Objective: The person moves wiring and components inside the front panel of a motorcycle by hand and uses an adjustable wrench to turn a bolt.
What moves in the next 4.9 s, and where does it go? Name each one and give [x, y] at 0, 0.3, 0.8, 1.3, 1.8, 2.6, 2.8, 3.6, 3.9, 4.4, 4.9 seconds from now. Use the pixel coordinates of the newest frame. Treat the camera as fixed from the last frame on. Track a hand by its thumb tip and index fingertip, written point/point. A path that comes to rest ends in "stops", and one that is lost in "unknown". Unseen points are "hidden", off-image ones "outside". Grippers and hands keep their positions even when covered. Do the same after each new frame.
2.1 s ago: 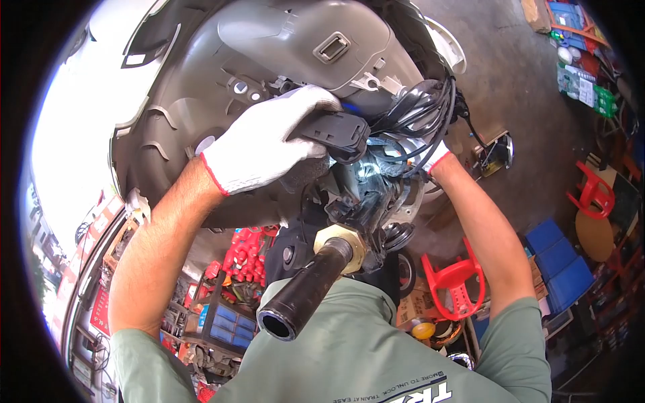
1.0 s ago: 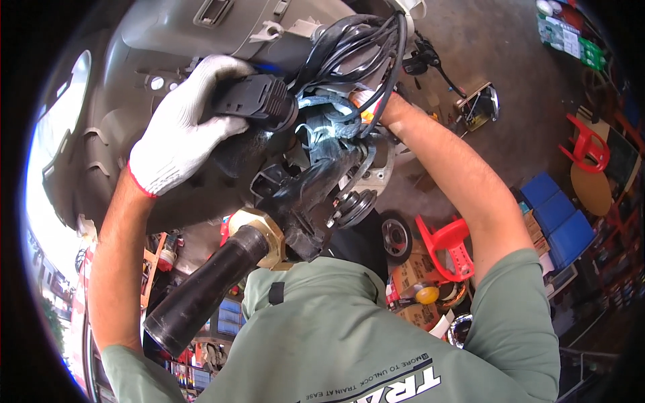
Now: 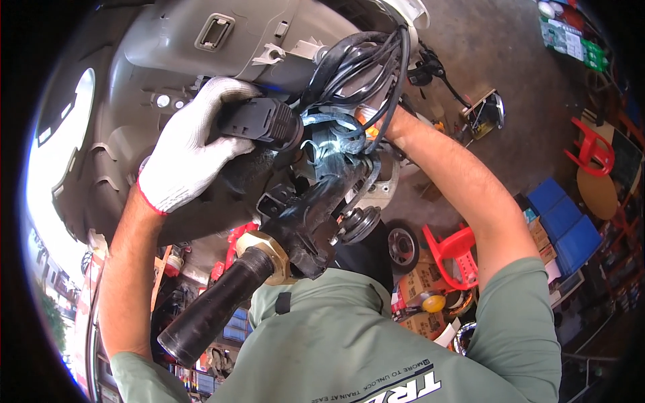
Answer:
right hand: [319, 121]/[297, 95] [323, 115]/[300, 84] [323, 115]/[299, 86] [318, 113]/[294, 89] [318, 112]/[295, 92] [325, 105]/[312, 96] [346, 93]/[338, 90] [383, 82]/[385, 69] [396, 79]/[398, 73] [423, 63]/[416, 61] [455, 60]/[445, 59]

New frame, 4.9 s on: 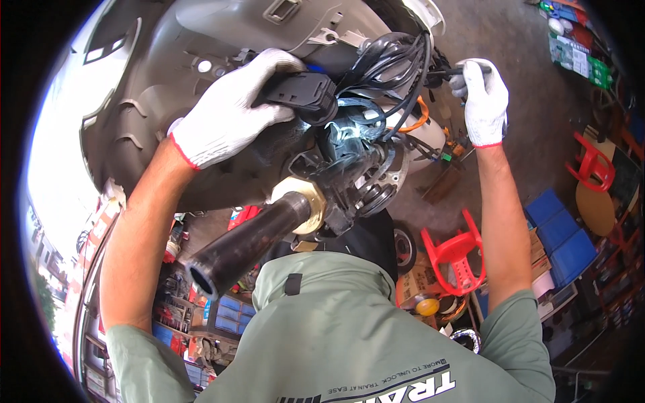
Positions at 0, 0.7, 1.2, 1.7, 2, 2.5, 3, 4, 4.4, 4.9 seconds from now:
black handheld flashlight: [301, 95] [320, 79] [299, 65] [279, 53] [268, 46] [227, 111] [259, 173] [340, 323] [340, 335] [338, 333]
long thin metal rod with black handle: [443, 73] [505, 140] [467, 285] [391, 331] [382, 340] [384, 349] hidden hidden hidden hidden
left hand: [286, 112]/[299, 72] [310, 104]/[316, 59] [303, 73]/[286, 55] [266, 37]/[255, 30] [265, 70]/[245, 48] [234, 136]/[187, 113] [233, 193]/[242, 171] [219, 166]/[232, 146] [199, 133]/[215, 119] [197, 122]/[211, 110]
right hand: [469, 65]/[460, 64] [568, 181]/[557, 171] [484, 330]/[484, 321] [394, 350]/[398, 342] [386, 352]/[389, 346] [382, 346]/[383, 344] [361, 348]/[363, 346] [327, 320]/[356, 326] [326, 330]/[359, 337] [320, 330]/[357, 336]

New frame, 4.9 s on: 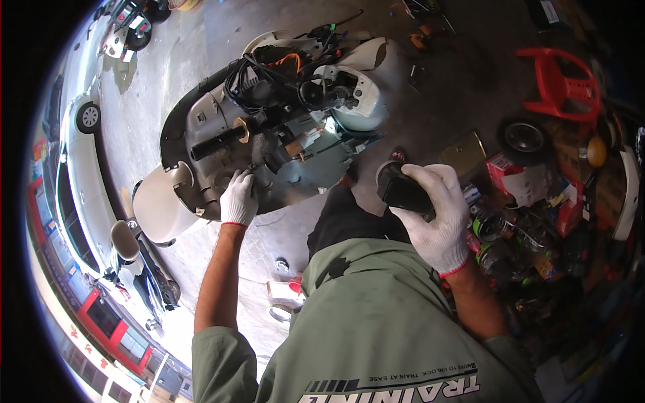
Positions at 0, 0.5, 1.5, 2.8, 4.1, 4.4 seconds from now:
black handheld flashlight: [404, 189] [376, 189] [321, 207] hidden hidden [306, 211]
left hand: [252, 186]/[252, 176] [273, 186]/[268, 180] [274, 192]/[270, 187] [276, 199]/[284, 177] [312, 139]/[310, 141] [304, 146]/[311, 142]
right hand: [398, 207]/[411, 170] [371, 203]/[383, 169] [325, 220]/[332, 199] [287, 187]/[297, 178] [282, 193]/[298, 179] [302, 183]/[310, 175]

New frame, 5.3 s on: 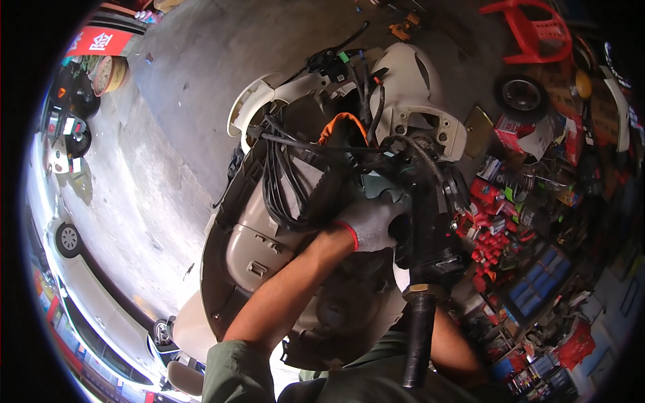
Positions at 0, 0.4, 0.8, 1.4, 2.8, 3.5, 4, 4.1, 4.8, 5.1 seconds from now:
black handheld flashlight: hidden hidden [395, 203] [385, 194] [391, 199] [392, 200] [390, 200] stops
long thin metal rod with black handle: hidden hidden hidden hidden [569, 97] [289, 52] [271, 89] [272, 93] [256, 93] [300, 107]
left hand: [393, 238]/[397, 212] [401, 224]/[387, 204] [398, 217]/[383, 199] [392, 203]/[375, 189] [394, 206]/[378, 191] [392, 208]/[376, 194] [388, 210]/[373, 192] [388, 212]/[375, 195] [382, 207]/[373, 193] [382, 206]/[373, 192]
right hand: [409, 245]/[412, 233] [410, 242]/[412, 231] [420, 277]/[422, 267] [556, 266]/[549, 269] unknown

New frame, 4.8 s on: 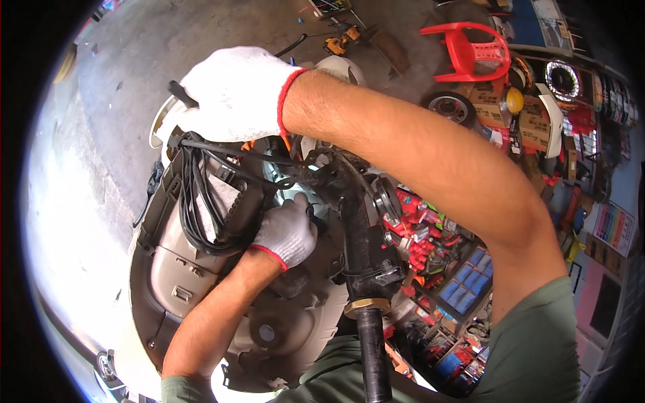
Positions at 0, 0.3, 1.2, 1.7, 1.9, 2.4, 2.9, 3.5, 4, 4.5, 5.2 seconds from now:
black handheld flashlight: [310, 214] [311, 214] [314, 217] [315, 217] [316, 217] [317, 218] [317, 218] [317, 219] [320, 219] stops
long thin metal rod with black handle: [185, 97] [227, 116] hidden hidden hidden hidden hidden hidden hidden hidden hidden
right hand: [186, 126]/[206, 112] [227, 131]/[245, 122] [241, 161]/[253, 152] [247, 161]/[257, 152] [241, 163]/[249, 162] [242, 165]/[253, 163] [215, 154]/[216, 151] [217, 148]/[215, 149] [209, 145]/[206, 143] [210, 151]/[208, 153] [212, 151]/[209, 155]

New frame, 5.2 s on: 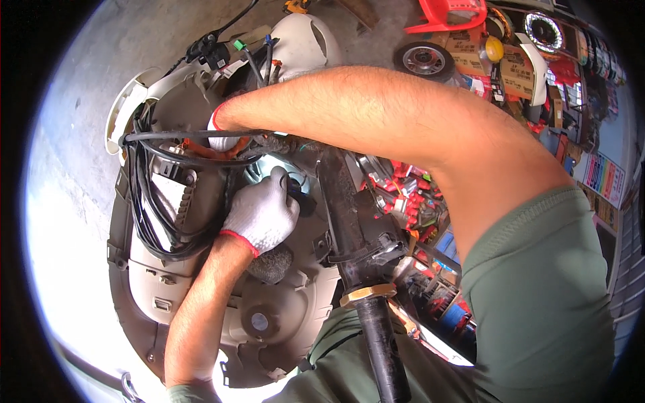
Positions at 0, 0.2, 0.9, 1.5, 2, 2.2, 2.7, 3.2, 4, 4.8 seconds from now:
right hand: [165, 144]/[164, 149] [168, 152]/[170, 154] [210, 154]/[226, 153] [243, 135]/[255, 134] [229, 146]/[241, 146] [232, 137]/[243, 141] [233, 141]/[241, 134] [224, 149]/[237, 150] [198, 150]/[210, 144] [206, 154]/[216, 143]

